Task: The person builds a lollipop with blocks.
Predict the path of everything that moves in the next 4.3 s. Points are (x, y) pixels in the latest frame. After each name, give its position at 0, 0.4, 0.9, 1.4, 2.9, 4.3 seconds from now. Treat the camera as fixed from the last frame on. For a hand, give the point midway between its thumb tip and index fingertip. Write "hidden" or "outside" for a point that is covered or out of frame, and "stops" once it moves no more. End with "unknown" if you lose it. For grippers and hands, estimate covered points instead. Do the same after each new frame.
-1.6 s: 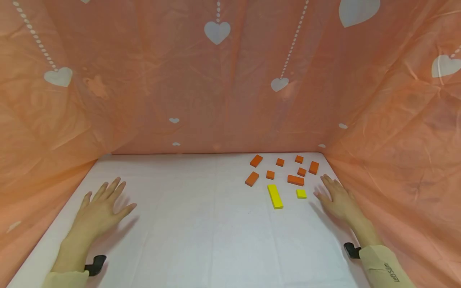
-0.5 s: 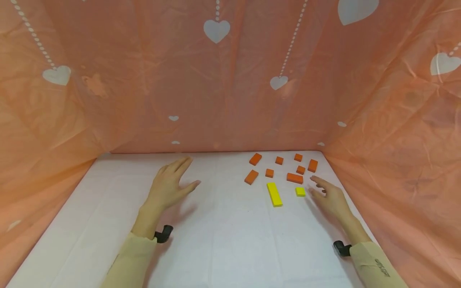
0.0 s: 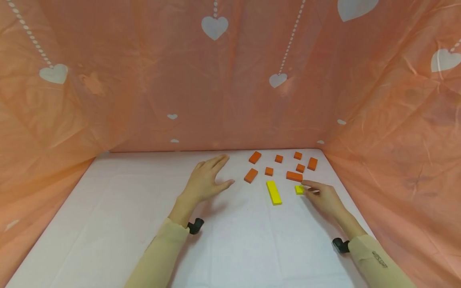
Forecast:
long yellow block: (274, 193) (274, 193) (274, 193) (275, 192) (271, 193) (214, 203)
small yellow square block: (300, 190) (299, 189) (299, 190) (300, 190) (292, 189) (233, 180)
left hand: (228, 170) (254, 182) (270, 189) (272, 194) (270, 197) (211, 206)
right hand: (301, 188) (298, 191) (299, 192) (299, 192) (292, 190) (232, 181)

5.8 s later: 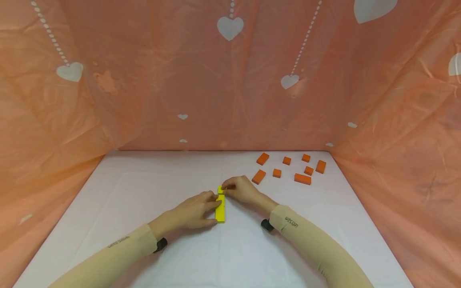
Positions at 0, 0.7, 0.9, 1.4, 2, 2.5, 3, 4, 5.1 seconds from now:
right hand: (220, 191) (219, 191) (219, 191) (218, 192) (218, 192) (218, 191) (220, 186) (261, 169) (257, 177)

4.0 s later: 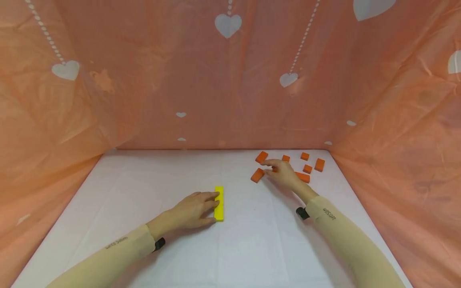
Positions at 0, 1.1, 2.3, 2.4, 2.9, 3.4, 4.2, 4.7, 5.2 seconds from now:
orange rectangular block: (257, 175) (256, 176) (231, 175) (228, 176) (221, 182) stops
right hand: (260, 168) (255, 176) (230, 176) (227, 177) (219, 183) stops

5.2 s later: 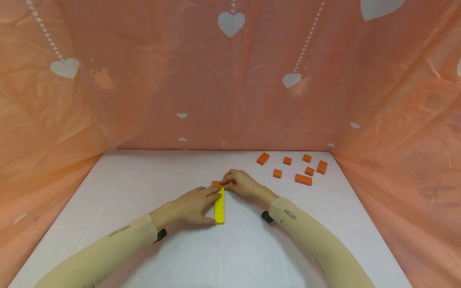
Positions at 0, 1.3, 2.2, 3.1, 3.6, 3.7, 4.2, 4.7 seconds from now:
small orange square block: (277, 174) (277, 174) (277, 174) (274, 173) (253, 167) (249, 166) (229, 168) (217, 174)
right hand: (220, 186) (248, 160) (276, 172) (272, 173) (252, 168) (247, 168) (227, 170) (214, 175)

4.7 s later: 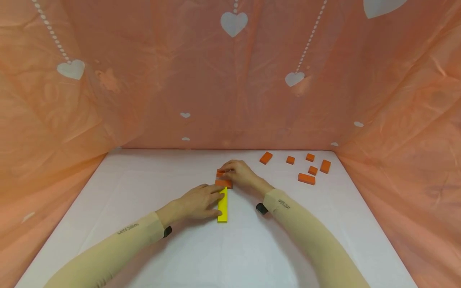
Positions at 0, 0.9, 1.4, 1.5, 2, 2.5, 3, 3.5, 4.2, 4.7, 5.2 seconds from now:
right hand: (218, 174) (216, 174) (216, 176) (216, 176) (216, 176) (217, 175) (228, 164) (267, 156) (291, 155) (288, 159) (288, 160)

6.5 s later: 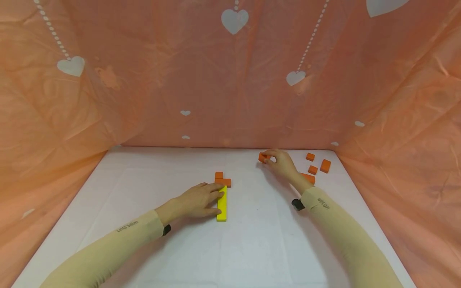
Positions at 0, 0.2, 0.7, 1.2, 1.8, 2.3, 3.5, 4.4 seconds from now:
small orange square block: (263, 158) (254, 161) (237, 168) (229, 174) stops
right hand: (261, 157) (252, 161) (235, 168) (227, 173) (225, 176) (226, 175) (220, 177) (226, 169)

